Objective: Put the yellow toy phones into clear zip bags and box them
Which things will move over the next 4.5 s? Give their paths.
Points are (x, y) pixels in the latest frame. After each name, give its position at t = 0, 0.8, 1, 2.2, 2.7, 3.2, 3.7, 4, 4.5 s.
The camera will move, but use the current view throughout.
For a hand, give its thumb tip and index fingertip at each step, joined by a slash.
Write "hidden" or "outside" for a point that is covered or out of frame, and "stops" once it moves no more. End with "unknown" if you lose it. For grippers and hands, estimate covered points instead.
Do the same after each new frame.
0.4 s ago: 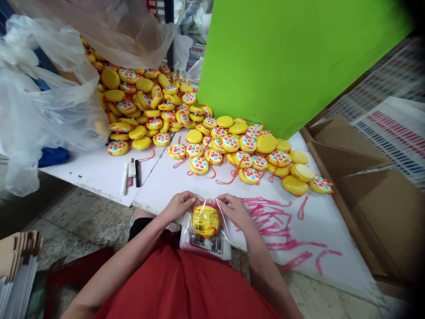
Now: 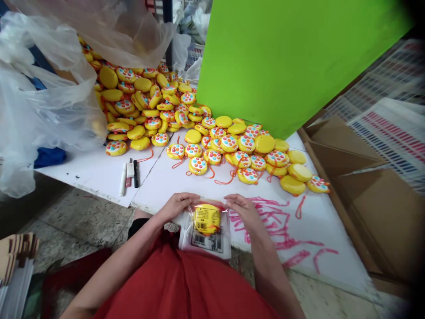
yellow toy phone in clear bag: (207, 219) (332, 165) (335, 171) hidden hidden hidden hidden hidden hidden
yellow toy phone: (246, 143) (246, 143) (246, 143) (235, 192) (218, 200) (211, 210) (208, 227) (205, 223) (207, 222)
clear bag with red strip: hidden (206, 230) (206, 230) (206, 230) (207, 231) (206, 230) (206, 228) (204, 221) (206, 225)
left hand: (195, 202)/(200, 199) (204, 212)/(203, 208) (204, 214)/(204, 208) (208, 212)/(204, 208) (211, 216)/(209, 213) (211, 211)/(208, 210) (212, 211)/(211, 212) (200, 197)/(195, 186) (203, 199)/(207, 200)
right hand: (228, 203)/(225, 200) (318, 188)/(335, 181) (267, 178)/(274, 169) (235, 198)/(232, 184) (222, 201)/(219, 186) (227, 197)/(222, 198) (224, 199)/(221, 187) (226, 195)/(226, 184) (210, 197)/(204, 189)

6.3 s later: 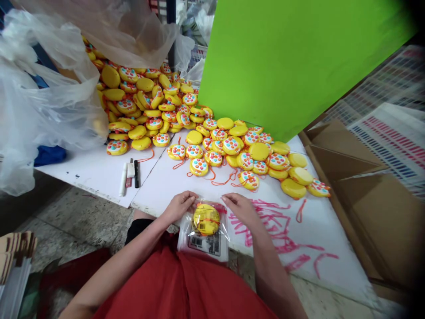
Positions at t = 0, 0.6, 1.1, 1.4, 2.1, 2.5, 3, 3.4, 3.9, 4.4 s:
yellow toy phone: (207, 219) (208, 218) (207, 217) (216, 214) hidden hidden hidden hidden hidden hidden
clear bag with red strip: (207, 224) (207, 223) (207, 222) (214, 217) hidden hidden hidden hidden hidden hidden
yellow toy phone: (249, 180) (249, 180) (249, 180) (249, 180) (244, 179) (233, 181) (232, 182) (232, 183) (228, 182) (236, 179)
left hand: (197, 198)/(199, 199) (198, 199)/(200, 195) (189, 202)/(191, 206) (198, 202)/(194, 210) (207, 216)/(204, 209) (208, 216)/(205, 213) (208, 216)/(205, 213) (208, 215)/(205, 213) (209, 215)/(206, 208) (210, 215)/(208, 214)
right hand: (226, 198)/(224, 199) (227, 202)/(227, 189) (231, 196)/(226, 198) (236, 197)/(235, 203) (238, 180)/(246, 172) (228, 188)/(235, 172) (233, 183)/(235, 178) (244, 190)/(234, 178) (220, 188)/(224, 173) (234, 182)/(236, 172)

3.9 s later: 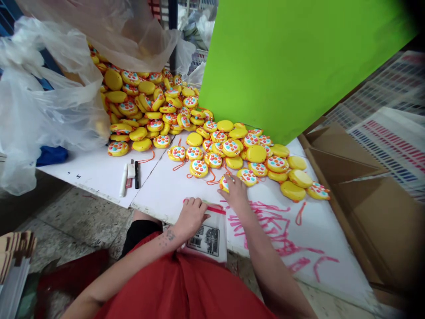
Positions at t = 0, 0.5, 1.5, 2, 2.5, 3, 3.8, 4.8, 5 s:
yellow toy phone: (226, 183) (235, 180) (211, 206) (209, 216) (207, 229) (207, 230) (206, 226) (207, 222) (208, 220)
left hand: (208, 216)/(205, 209) (209, 216)/(207, 215) (208, 216)/(207, 214) (210, 216)/(207, 213) (199, 203)/(194, 191) (205, 206)/(209, 207) (199, 202)/(201, 204) stops
right hand: (219, 189)/(223, 174) (233, 183)/(234, 173) (211, 200)/(206, 195) (223, 208)/(219, 201) (229, 203)/(228, 193) (210, 203)/(204, 189) unknown

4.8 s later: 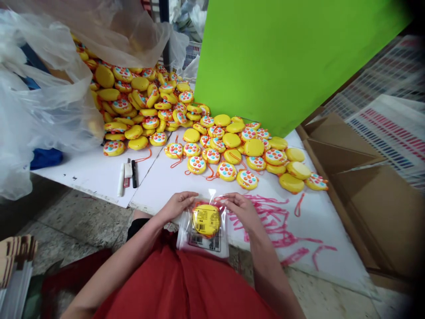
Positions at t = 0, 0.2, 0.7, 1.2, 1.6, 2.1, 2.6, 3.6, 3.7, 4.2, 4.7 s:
yellow toy phone: (207, 219) (207, 217) (211, 216) (339, 172) hidden hidden hidden hidden hidden hidden hidden
clear bag with red strip: (206, 223) (206, 221) (211, 217) (340, 172) hidden hidden hidden hidden hidden hidden hidden
yellow toy phone: (247, 179) (247, 179) (247, 179) (247, 179) (243, 180) (240, 181) (210, 199) (205, 223) (206, 222) (205, 225) (205, 219)
left hand: (197, 199)/(200, 197) (195, 200)/(199, 199) (197, 199)/(194, 209) (203, 213)/(202, 207) (205, 212)/(203, 211) (209, 213)/(204, 192) (205, 211)/(204, 209) (199, 199)/(195, 189) (197, 198)/(191, 186) (202, 200)/(206, 199) (192, 198)/(195, 197)
right hand: (224, 201)/(222, 198) (227, 202)/(226, 200) (232, 197)/(230, 187) (258, 178)/(267, 170) (239, 185)/(244, 168) (244, 182)/(250, 173) (214, 194)/(213, 186) (223, 193)/(222, 184) (225, 193)/(223, 184) (205, 196)/(199, 183) (257, 190)/(253, 187)

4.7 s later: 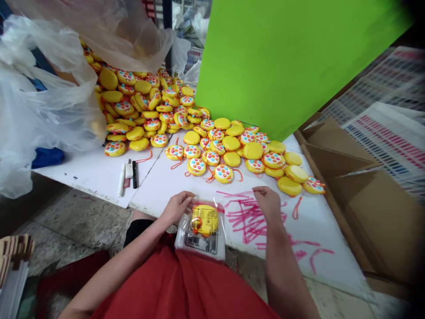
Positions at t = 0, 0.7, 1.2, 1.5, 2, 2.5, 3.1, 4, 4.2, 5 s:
yellow toy phone: (205, 220) (205, 218) (205, 216) (206, 216) (356, 171) hidden hidden hidden hidden hidden
clear bag with red strip: (204, 225) (204, 223) (205, 221) (206, 221) (354, 171) hidden hidden hidden hidden hidden
yellow toy phone: (224, 174) (224, 174) (224, 174) (224, 174) (224, 174) (222, 176) (222, 192) (204, 232) (204, 221) (205, 225)
clear bag with red strip: hidden hidden hidden hidden (204, 231) (204, 231) (205, 231) (205, 230) (203, 221) (204, 229)
left hand: (192, 198)/(195, 198) (193, 197)/(194, 201) (190, 200)/(195, 200) (191, 199)/(192, 207) (204, 212)/(202, 208) (205, 213)/(203, 211) (206, 212)/(209, 206) (206, 209)/(205, 211) (197, 199)/(193, 189) (202, 205)/(206, 204)
right hand: (256, 193)/(253, 189) (223, 196)/(221, 197) (225, 200)/(221, 198) (226, 200)/(221, 199) (273, 181)/(280, 170) (220, 182)/(218, 167) (226, 195)/(229, 187) (219, 201)/(216, 193) (224, 198)/(222, 189) (206, 198)/(199, 185)

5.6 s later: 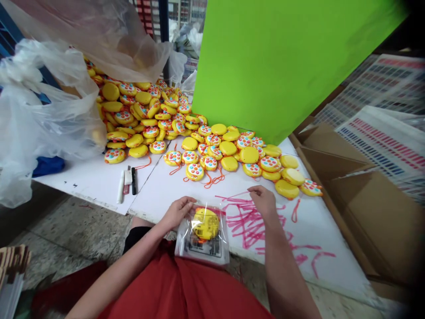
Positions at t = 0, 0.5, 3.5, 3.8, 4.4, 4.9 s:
yellow toy phone: (205, 224) (206, 224) (384, 196) hidden hidden hidden
clear bag with red strip: (205, 230) (205, 230) (385, 194) hidden hidden hidden
yellow toy phone: (249, 155) (249, 155) (249, 155) (249, 155) (233, 164) (197, 206)
left hand: (194, 204)/(196, 204) (194, 204)/(197, 203) (199, 208)/(196, 203) (198, 208)/(197, 207) (197, 208)/(191, 192) (201, 222)/(192, 191)
right hand: (252, 193)/(248, 191) (242, 192)/(238, 188) (379, 212)/(377, 206) (264, 162)/(272, 153) (229, 165)/(236, 154) (199, 210)/(202, 191)

